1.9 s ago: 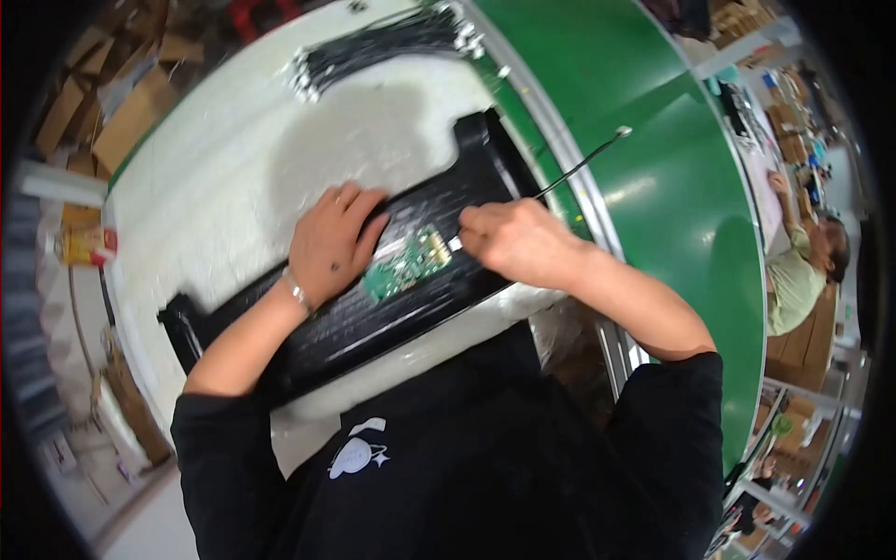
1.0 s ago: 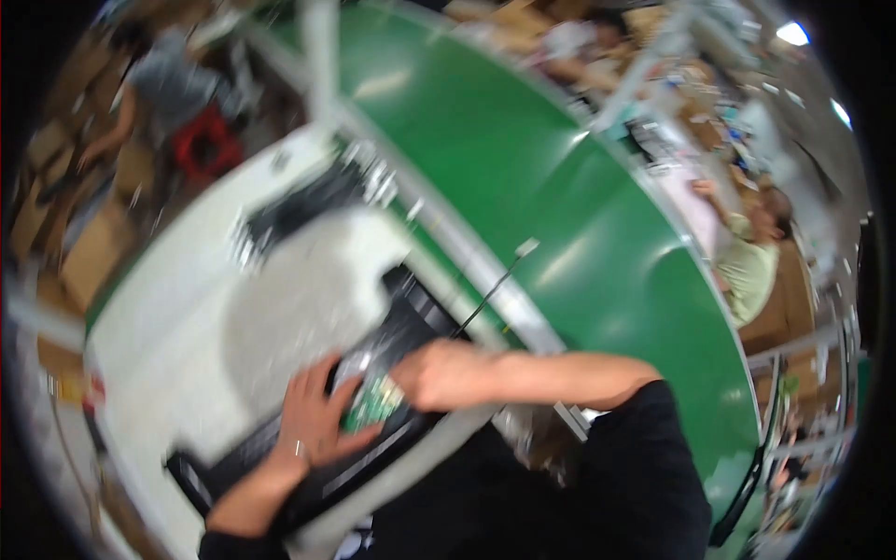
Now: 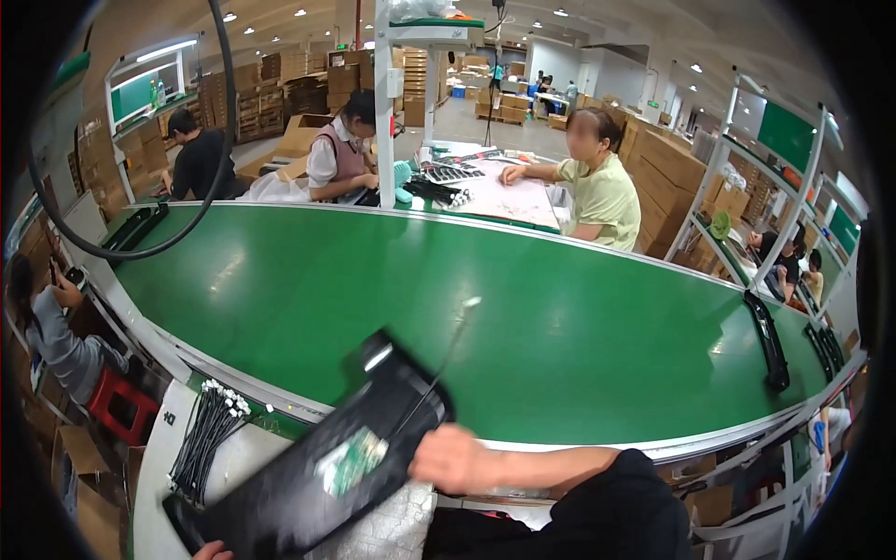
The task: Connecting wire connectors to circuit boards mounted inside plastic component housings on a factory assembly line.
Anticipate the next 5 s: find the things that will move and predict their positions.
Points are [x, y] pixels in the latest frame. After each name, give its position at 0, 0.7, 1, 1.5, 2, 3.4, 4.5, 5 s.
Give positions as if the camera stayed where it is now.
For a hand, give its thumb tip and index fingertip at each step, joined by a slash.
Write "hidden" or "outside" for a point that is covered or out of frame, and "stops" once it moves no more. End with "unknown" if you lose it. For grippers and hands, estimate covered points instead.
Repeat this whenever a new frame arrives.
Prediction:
black plastic housing with circuit board: [319, 469] [535, 205] stops
black wire with white connectors: [431, 381] [491, 218] stops
black wire with white connectors: hidden hidden hidden [199, 454] [238, 467] [296, 495] [285, 507] [284, 510]
left hand: outside/[226, 553] [299, 514]/[296, 507] [298, 496]/[299, 488] [277, 493]/[280, 486] [213, 501]/[216, 495] outside/[225, 549] [231, 556]/[229, 554] [232, 556]/[229, 551]
right hand: [424, 472]/[431, 471] [277, 399]/[263, 387] [249, 452]/[237, 439] [212, 454]/[206, 452] [246, 470]/[238, 469] [232, 557]/[226, 555] [237, 558]/[234, 554] [245, 559]/[246, 557]

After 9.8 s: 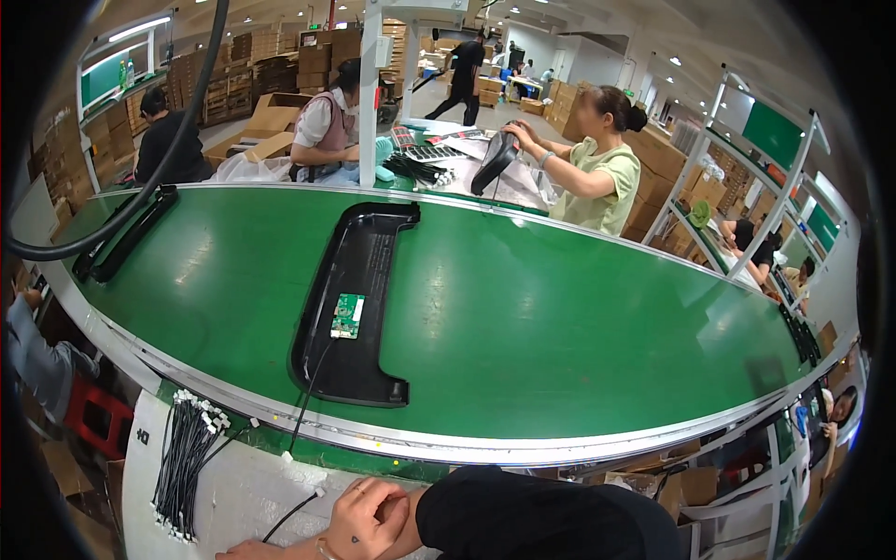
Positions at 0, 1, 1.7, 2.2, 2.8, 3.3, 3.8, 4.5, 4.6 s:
left hand: [406, 503]/[403, 496] [402, 504]/[399, 498] [400, 509]/[397, 498] [428, 541]/[434, 483] [417, 534]/[411, 481] [422, 546]/[414, 491] [414, 545]/[409, 486] [407, 547]/[388, 489] [402, 547]/[386, 495]

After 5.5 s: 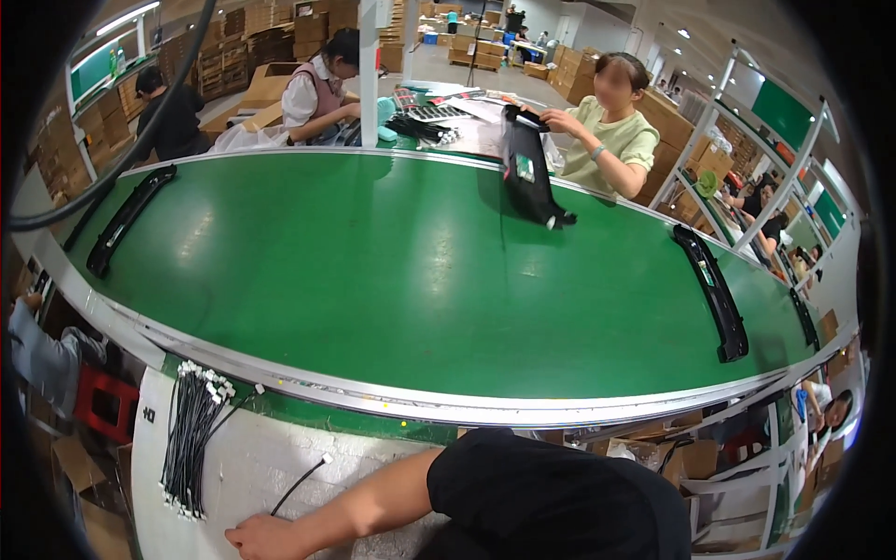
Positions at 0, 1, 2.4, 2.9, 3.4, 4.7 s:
black wire with white connectors: [287, 494] [292, 487] [292, 485] [271, 453] [242, 290] [345, 422]
black plastic housing with circuit board: [131, 221] [131, 221] [131, 221] [131, 221] [205, 254] outside
right hand: [256, 555]/[256, 552] [257, 553]/[260, 552] [259, 557]/[259, 554] [251, 503]/[248, 501] [178, 312]/[188, 291] [322, 498]/[314, 487]

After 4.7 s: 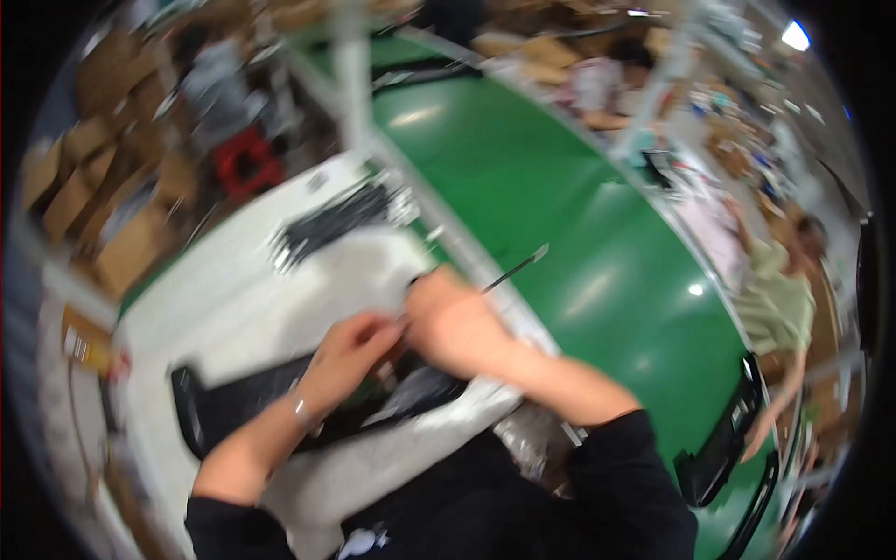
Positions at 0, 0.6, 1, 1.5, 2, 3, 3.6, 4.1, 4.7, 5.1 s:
black wire with white connectors: [487, 288] [561, 353] [540, 348] [470, 352] [462, 363] [527, 318] [647, 270] [675, 248] [705, 220] [705, 220]
black plastic housing with circuit board: [315, 399] [435, 373] [444, 382] [327, 388] [317, 397] [347, 368] [540, 208] [563, 198] stops
black wire with white connectors: hidden hidden hidden hidden hidden hidden hidden [332, 225] [344, 185] [385, 262]
left hand: [389, 331]/[395, 344] [382, 373]/[374, 367] [359, 398]/[359, 348] [370, 405]/[370, 360] [373, 409]/[371, 365] [327, 412]/[337, 357] [424, 460]/[432, 403] [495, 432]/[500, 389] [372, 336]/[373, 287] [290, 240]/[292, 252]
right hand: [410, 327]/[413, 315] [391, 373]/[403, 367] [390, 383]/[393, 378] [414, 381]/[414, 377] [415, 387]/[415, 384] [405, 419]/[408, 404] [583, 254]/[597, 233] [340, 233]/[333, 227] [338, 207]/[326, 201] [337, 266]/[333, 258]

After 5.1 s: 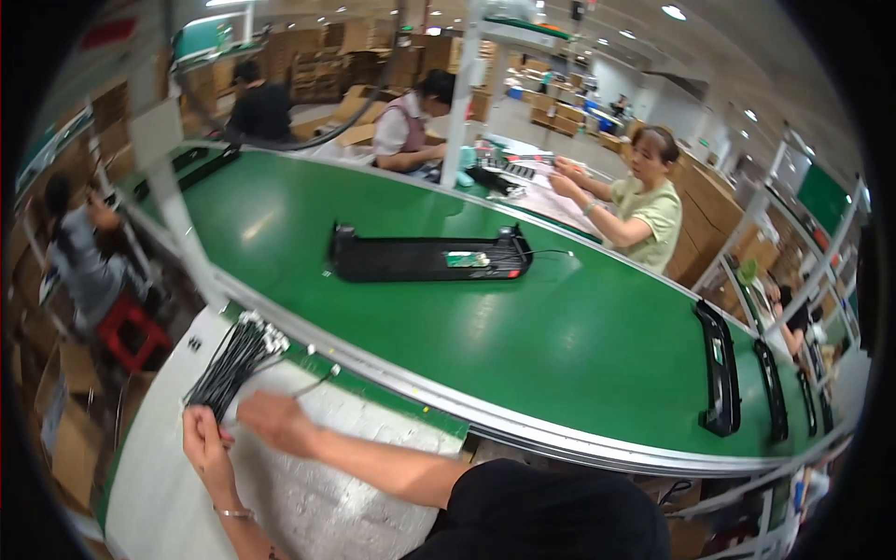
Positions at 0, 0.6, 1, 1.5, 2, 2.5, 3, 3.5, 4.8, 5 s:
black wire with white connectors: [291, 396] [307, 407] [298, 408] [307, 421] [305, 418] [302, 420] [306, 419] [306, 423] [319, 265] [383, 290]
black plastic housing with circuit board: [386, 141] [386, 141] [386, 141] [386, 141] [386, 141] [386, 141] [386, 141] [386, 141] [307, 236] [328, 254]
left hand: [206, 410]/[212, 419] [224, 435]/[228, 433] [239, 462]/[243, 464] [239, 465]/[241, 467] [237, 463]/[242, 465] [237, 466]/[241, 465] [231, 469]/[237, 470] [238, 470]/[242, 475] [267, 448]/[264, 453] [257, 446]/[257, 449]
right hand: [254, 416]/[247, 411] [252, 442]/[248, 431] [254, 465]/[260, 461] [255, 466]/[256, 462] [252, 472]/[251, 466] [251, 474]/[252, 468] [255, 475]/[258, 470] [261, 473]/[263, 470] [284, 281]/[295, 272] [336, 322]/[359, 311]

